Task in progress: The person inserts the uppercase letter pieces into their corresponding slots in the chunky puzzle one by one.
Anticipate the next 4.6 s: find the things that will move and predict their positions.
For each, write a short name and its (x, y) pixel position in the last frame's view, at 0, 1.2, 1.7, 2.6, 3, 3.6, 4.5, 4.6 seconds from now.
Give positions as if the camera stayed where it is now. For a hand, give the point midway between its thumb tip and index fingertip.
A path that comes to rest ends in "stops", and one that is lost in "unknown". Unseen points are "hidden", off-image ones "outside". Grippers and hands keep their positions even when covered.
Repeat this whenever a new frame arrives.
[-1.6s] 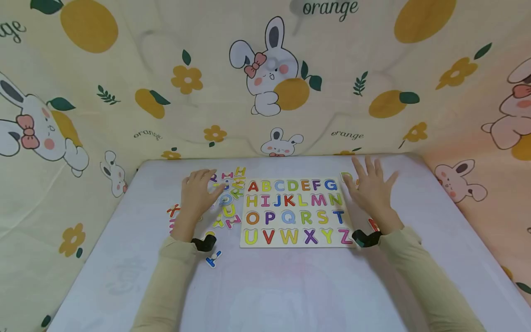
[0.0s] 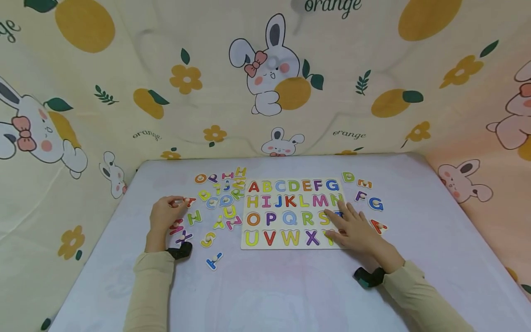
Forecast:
red letter A piece: (190, 201) (193, 199) (210, 195) (242, 192) (247, 189) (254, 187) stops
left hand: (189, 201) (194, 199) (214, 194) (246, 192) (250, 190) (257, 186) stops

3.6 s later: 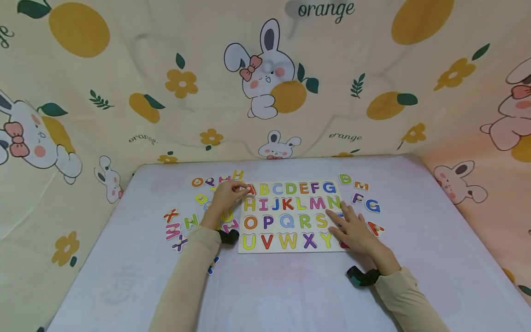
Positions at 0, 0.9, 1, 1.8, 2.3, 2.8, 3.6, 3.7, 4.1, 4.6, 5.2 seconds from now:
yellow letter B piece: (201, 198) (201, 198) (201, 198) (201, 198) (202, 199) (203, 199) (202, 198) (202, 198) (203, 197) (212, 192) (225, 191)
left hand: (254, 189) (256, 188) (256, 188) (242, 186) (220, 190) (207, 194) (205, 198) (205, 197) (205, 195) (215, 191) (228, 190)

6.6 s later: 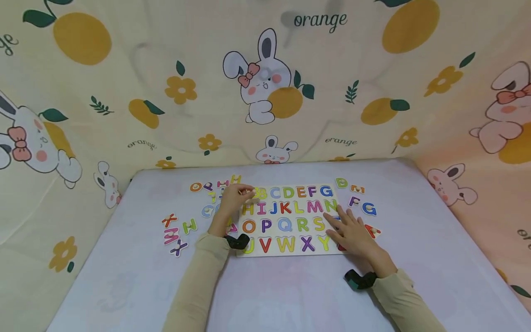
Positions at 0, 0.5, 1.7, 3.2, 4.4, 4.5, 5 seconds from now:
light blue letter C piece: (208, 211) (208, 211) (208, 211) (208, 211) (209, 210) (210, 209) (220, 201)
left hand: (259, 191) (265, 191) (266, 191) (218, 199) (212, 208) (212, 207) (222, 200)

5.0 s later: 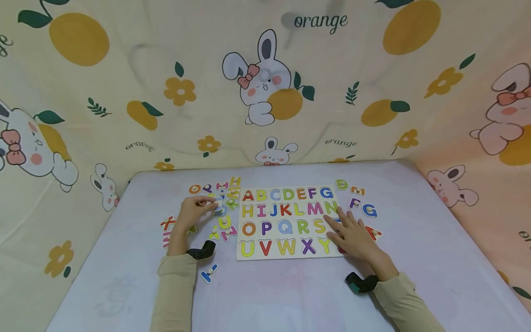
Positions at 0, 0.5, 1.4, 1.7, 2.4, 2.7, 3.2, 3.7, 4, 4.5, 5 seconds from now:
light blue letter C piece: (219, 203) (234, 200) (260, 197) (268, 196) (275, 195) stops
left hand: (221, 203) (238, 201) (263, 194) (270, 192) (280, 191) (280, 192) (280, 193) (280, 193) (280, 194) (274, 205) (273, 222)

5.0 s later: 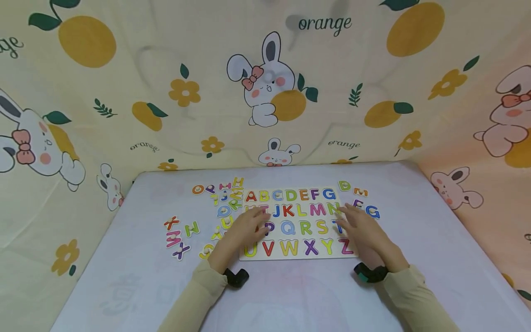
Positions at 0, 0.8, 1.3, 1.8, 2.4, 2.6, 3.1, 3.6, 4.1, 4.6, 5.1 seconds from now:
green letter D piece: (345, 185) (345, 185) (343, 186) (343, 185) (342, 186) (339, 185) (324, 189) (308, 195) (294, 196) (290, 195) (290, 195)
left hand: (276, 223) (282, 231) unknown
right hand: (341, 215) (352, 189) (351, 185) (351, 184) (351, 184) (348, 184) (332, 188) (316, 194) (303, 194) (295, 194) (296, 194)

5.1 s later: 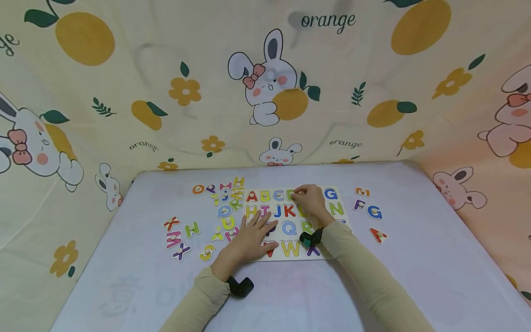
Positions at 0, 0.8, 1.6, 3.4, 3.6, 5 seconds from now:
orange letter E piece: (363, 192) (363, 192) hidden (343, 191) (336, 191) (306, 194)
right hand: (297, 194) (315, 190) (353, 186) (351, 189) (341, 190) (309, 193)

